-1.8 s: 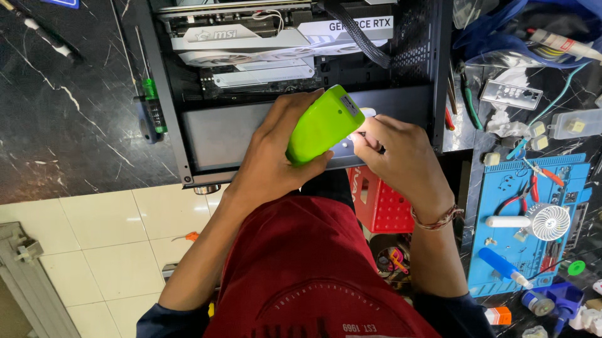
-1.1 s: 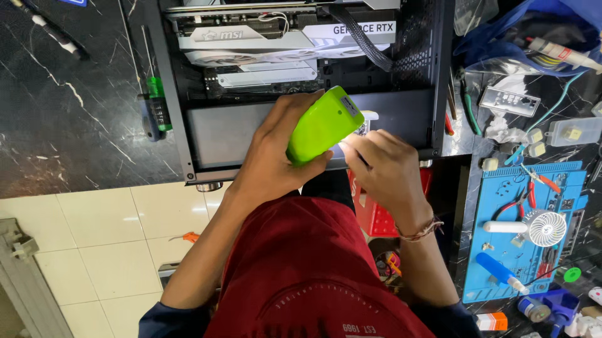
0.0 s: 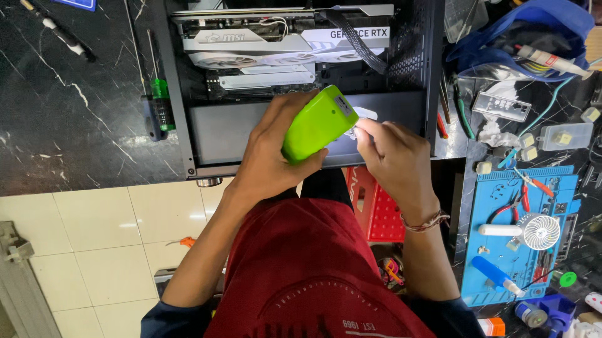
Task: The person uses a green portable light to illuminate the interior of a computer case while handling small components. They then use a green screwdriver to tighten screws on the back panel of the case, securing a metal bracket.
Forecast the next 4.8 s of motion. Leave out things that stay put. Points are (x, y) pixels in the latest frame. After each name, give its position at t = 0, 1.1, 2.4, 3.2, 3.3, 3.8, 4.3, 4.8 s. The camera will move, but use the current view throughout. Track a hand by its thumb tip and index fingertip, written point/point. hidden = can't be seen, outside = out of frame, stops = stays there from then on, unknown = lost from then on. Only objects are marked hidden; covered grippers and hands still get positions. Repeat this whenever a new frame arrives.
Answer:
green portable light: (319, 124) (54, 100) (87, 90) stops
green and black screwdriver: (160, 89) (160, 89) (160, 89) (158, 87) (163, 90) (104, 93) (101, 94) (142, 86)
small screw: hidden hidden hidden (102, 66) (95, 63) (71, 25) (72, 24) (134, 24)
left hand: (324, 149)/(316, 96) (89, 128)/(43, 70) (95, 87)/(93, 75) (103, 70)/(96, 59) (97, 67)/(90, 55) (65, 32)/(70, 18) (68, 29)/(72, 13) (125, 24)/(136, 13)
right hand: (363, 129)/(361, 126) (140, 110)/(140, 96) (127, 93)/(140, 83) (139, 95)/(163, 83) (147, 96)/(165, 85) (107, 104)/(89, 80) (97, 106)/(83, 84) (132, 95)/(130, 67)

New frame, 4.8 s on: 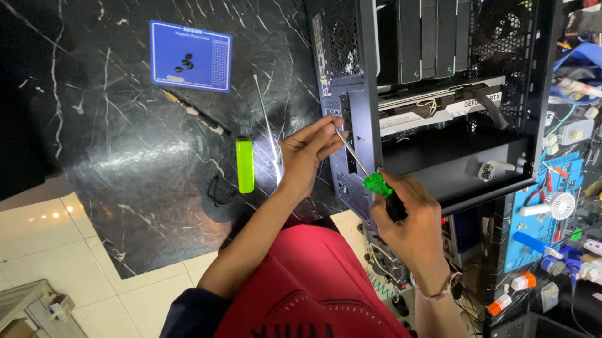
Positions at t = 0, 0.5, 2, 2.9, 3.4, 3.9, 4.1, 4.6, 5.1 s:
green and black screwdriver: (377, 185) (383, 170) (395, 163) (375, 137) (373, 132) (373, 127) stops
small screw: (335, 126) (334, 117) (349, 121) (339, 109) stops
left hand: (331, 129)/(332, 115) (327, 117)/(330, 114) (338, 122)/(350, 131) (334, 122)/(342, 113) stops
right hand: (379, 195)/(377, 175) (387, 184)/(385, 160) (398, 176)/(400, 164) (381, 148)/(382, 140) (377, 144)/(384, 139) (380, 139)/(381, 125) (383, 136)/(385, 122) (378, 129)/(387, 118) (376, 133)/(385, 119)

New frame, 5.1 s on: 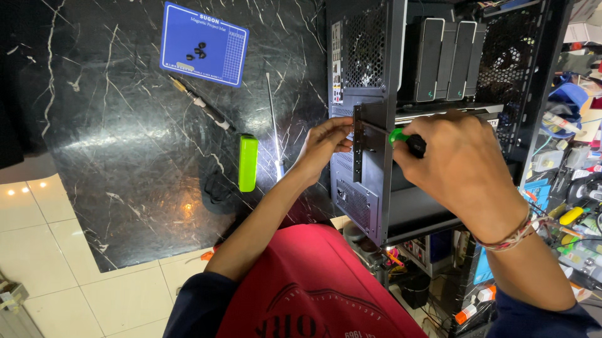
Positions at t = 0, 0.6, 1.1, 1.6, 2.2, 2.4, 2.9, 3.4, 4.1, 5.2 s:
right hand: (398, 146)/(406, 134) (400, 141)/(406, 133) (412, 169)/(408, 125) (405, 174)/(405, 131) (420, 162)/(432, 131) (395, 131)/(438, 139) (421, 167)/(426, 133) (399, 139)/(440, 149) (410, 155)/(435, 130) (409, 149)/(419, 139)

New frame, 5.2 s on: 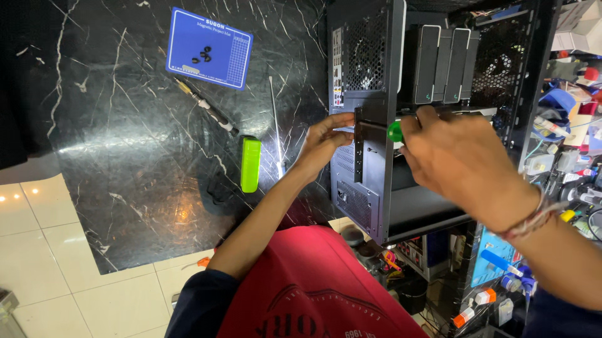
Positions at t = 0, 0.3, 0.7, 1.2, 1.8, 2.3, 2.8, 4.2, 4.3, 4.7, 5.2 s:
right hand: (411, 146)/(420, 136) (398, 139)/(425, 131) (400, 142)/(434, 142) (401, 130)/(430, 130) (399, 152)/(412, 115) (393, 147)/(419, 125) (396, 147)/(422, 123) (396, 140)/(455, 151) (400, 135)/(452, 151) (402, 137)/(440, 135) (414, 145)/(435, 117)

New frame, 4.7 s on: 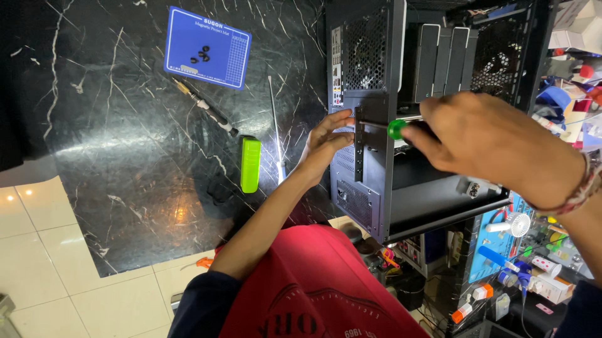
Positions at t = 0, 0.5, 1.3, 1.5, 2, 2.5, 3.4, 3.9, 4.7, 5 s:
green and black screwdriver: (397, 129) (401, 124) (402, 126) (414, 128) (451, 122) (463, 125) (427, 122) (423, 157) (402, 141) (404, 138)
left hand: (350, 139)/(350, 113) (351, 138)/(350, 110) (359, 130)/(358, 121) (359, 130)/(357, 121) (357, 130)/(356, 121) (359, 125)/(355, 122) (359, 128)/(356, 122) (356, 138)/(354, 128) stops
right hand: (407, 135)/(444, 134) (418, 143)/(439, 116) (422, 147)/(444, 120) (437, 153)/(457, 125) (474, 143)/(491, 117) (486, 147)/(498, 119) (450, 137)/(462, 118) (438, 182)/(447, 152) (420, 172)/(410, 136) (431, 162)/(412, 141)

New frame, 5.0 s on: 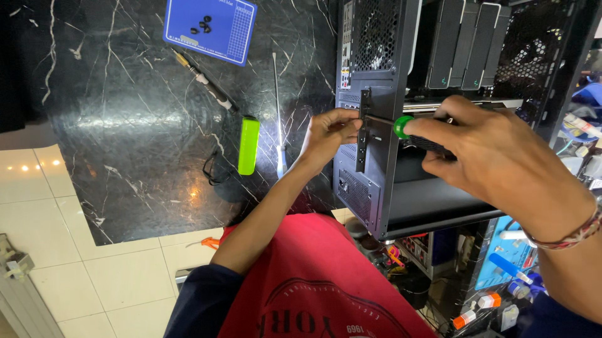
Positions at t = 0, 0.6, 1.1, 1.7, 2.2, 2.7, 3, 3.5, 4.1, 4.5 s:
green and black screwdriver: (404, 127) (403, 127) (398, 129) (414, 107) (407, 108) stops
right hand: (432, 155)/(412, 130) (441, 141)/(411, 139) (421, 152)/(408, 134) (457, 128)/(426, 122) (456, 125)/(415, 120) (464, 126)/(415, 131) (425, 136)/(420, 107) (410, 132)/(431, 97) (405, 105)/(483, 148) (410, 133)/(442, 96)

